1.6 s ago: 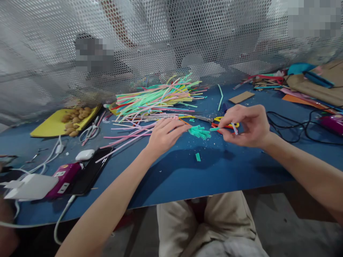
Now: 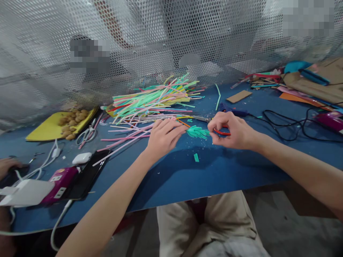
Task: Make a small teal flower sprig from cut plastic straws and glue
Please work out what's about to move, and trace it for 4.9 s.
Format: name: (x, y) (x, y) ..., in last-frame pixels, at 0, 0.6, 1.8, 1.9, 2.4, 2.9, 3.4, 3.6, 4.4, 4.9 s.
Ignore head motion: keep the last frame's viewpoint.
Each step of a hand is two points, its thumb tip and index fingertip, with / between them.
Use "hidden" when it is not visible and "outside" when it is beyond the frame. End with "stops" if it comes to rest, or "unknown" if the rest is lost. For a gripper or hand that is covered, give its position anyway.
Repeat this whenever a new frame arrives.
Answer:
right hand: (214, 135)/(218, 132) (211, 129)/(206, 124) (211, 126)/(208, 127) (211, 126)/(209, 128) (211, 129)/(207, 130) (210, 128)/(206, 129) (210, 129)/(205, 129) (211, 129)/(206, 129) (212, 127)/(207, 122) (210, 125)/(207, 125)

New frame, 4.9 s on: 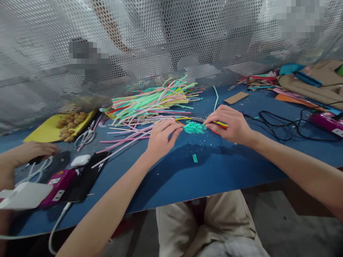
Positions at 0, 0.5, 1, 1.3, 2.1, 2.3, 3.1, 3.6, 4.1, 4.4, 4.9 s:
teal straw flower sprig: (194, 128) (194, 127) (193, 125) (192, 124) (184, 117) (188, 120) (190, 123) (191, 124) (194, 125) (189, 120) (187, 118)
left hand: (180, 130)/(183, 127) (181, 129)/(183, 127) (179, 128)/(181, 126) (177, 126)/(179, 125) (172, 122)/(174, 122) (175, 124)/(176, 123) (178, 127)/(179, 125) (180, 128)/(180, 127) (182, 129)/(183, 127) (180, 127)/(179, 125) (180, 127)/(177, 123)
right hand: (208, 126)/(205, 126) (207, 127)/(204, 126) (211, 128)/(206, 109) (203, 136)/(202, 135) (210, 135)/(202, 137) (207, 140)/(201, 139) (204, 140)/(200, 142) (208, 120)/(202, 121) (206, 125)/(206, 127) (213, 115)/(211, 119) (210, 119)/(209, 123)

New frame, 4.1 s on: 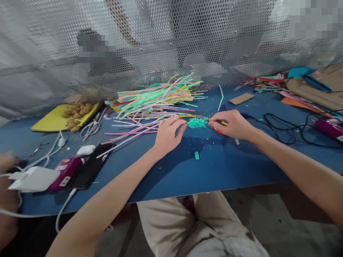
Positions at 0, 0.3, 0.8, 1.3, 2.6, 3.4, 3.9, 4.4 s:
teal straw flower sprig: (197, 123) (193, 118) (191, 116) (194, 120) (196, 124) (196, 125) (196, 124) (194, 119)
left hand: (185, 126)/(186, 125) (183, 124)/(183, 123) (184, 124)/(181, 120) (185, 126)/(184, 123) (186, 127)/(185, 124) (186, 129)/(185, 126) (186, 128)/(185, 125) (185, 126)/(183, 121)
right hand: (210, 124)/(209, 126) (217, 114)/(215, 119) (214, 118)/(212, 122) (209, 124)/(207, 118) (212, 121)/(214, 117) (209, 124)/(209, 126) (211, 122)/(210, 122) (204, 149)/(197, 146)

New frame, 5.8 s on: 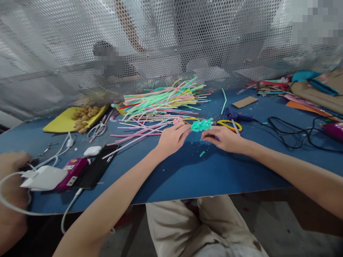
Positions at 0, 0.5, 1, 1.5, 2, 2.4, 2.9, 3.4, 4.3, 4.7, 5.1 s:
teal straw flower sprig: (202, 126) (207, 137) (192, 117) (189, 113) (189, 116) (191, 118) (192, 118) (192, 118) (196, 123) (204, 133) (208, 137)
dark blue hot glue gun: (237, 116) (237, 116) (237, 116) (233, 109) (225, 115) (225, 122) (224, 122) (225, 122) (227, 114) (223, 109) (223, 109)
left hand: (190, 131)/(191, 129) (195, 138)/(195, 135) (191, 127)/(181, 134) (187, 124)/(175, 133) (186, 124)/(174, 134) (189, 126)/(181, 133) (189, 126)/(180, 134) (189, 127)/(178, 135) (190, 129)/(182, 138) (193, 136)/(195, 136) (197, 140)/(197, 139)
right hand: (204, 140)/(203, 142) (207, 138)/(208, 131) (231, 111)/(231, 110) (236, 114)/(237, 110) (234, 116)/(221, 128) (233, 119)/(223, 137) (231, 120)/(225, 138) (230, 120)/(226, 138) (233, 116)/(229, 108) (207, 134)/(206, 134) (205, 143)/(204, 136)

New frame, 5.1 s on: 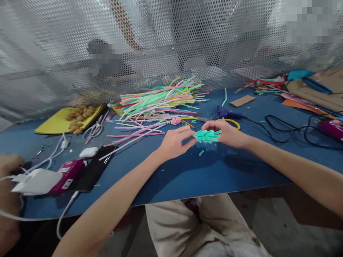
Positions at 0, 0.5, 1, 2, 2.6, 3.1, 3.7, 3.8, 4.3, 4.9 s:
teal straw flower sprig: (207, 136) (207, 136) (201, 124) (204, 130) (203, 129) (202, 128) stops
left hand: (196, 139)/(196, 138) (198, 140)/(196, 139) (190, 130)/(191, 126) (191, 133)/(192, 130) stops
right hand: (204, 142)/(203, 135) (204, 144)/(201, 137) (215, 116)/(213, 115) (217, 125)/(215, 127) (215, 127)/(213, 127) (214, 127)/(211, 127) (215, 125)/(215, 126) (215, 124)/(215, 125) (215, 124)/(214, 125) (218, 122)/(215, 122)

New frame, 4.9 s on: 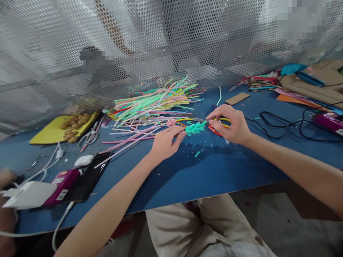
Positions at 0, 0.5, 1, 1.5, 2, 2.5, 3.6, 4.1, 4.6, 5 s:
teal straw flower sprig: (195, 128) (194, 127) (195, 127) (199, 141) (200, 142) (199, 137) (193, 123) (187, 116) (190, 118) (191, 119)
dark blue hot glue gun: (214, 108) (214, 108) (214, 108) (214, 108) (221, 112) (239, 106) stops
scissors with red and yellow handles: (211, 121) (211, 121) (211, 121) (211, 121) (211, 121) (211, 121) (210, 126) (218, 106) (214, 117) (213, 121)
left hand: (184, 133)/(185, 132) (182, 131)/(181, 134) (184, 133)/(184, 129) (190, 144)/(188, 146) (191, 146)/(187, 149) (188, 141)/(188, 140) (182, 130)/(182, 128) (178, 126)/(178, 132) (178, 128)/(179, 127) (179, 130)/(181, 127)
right hand: (211, 123)/(208, 122) (207, 125)/(209, 124) (210, 120)/(210, 121) (230, 111)/(227, 109) (232, 116)/(229, 112) (235, 105)/(232, 100) (221, 129)/(224, 127) (213, 119)/(225, 116) (213, 126)/(224, 115) (211, 130)/(224, 118)

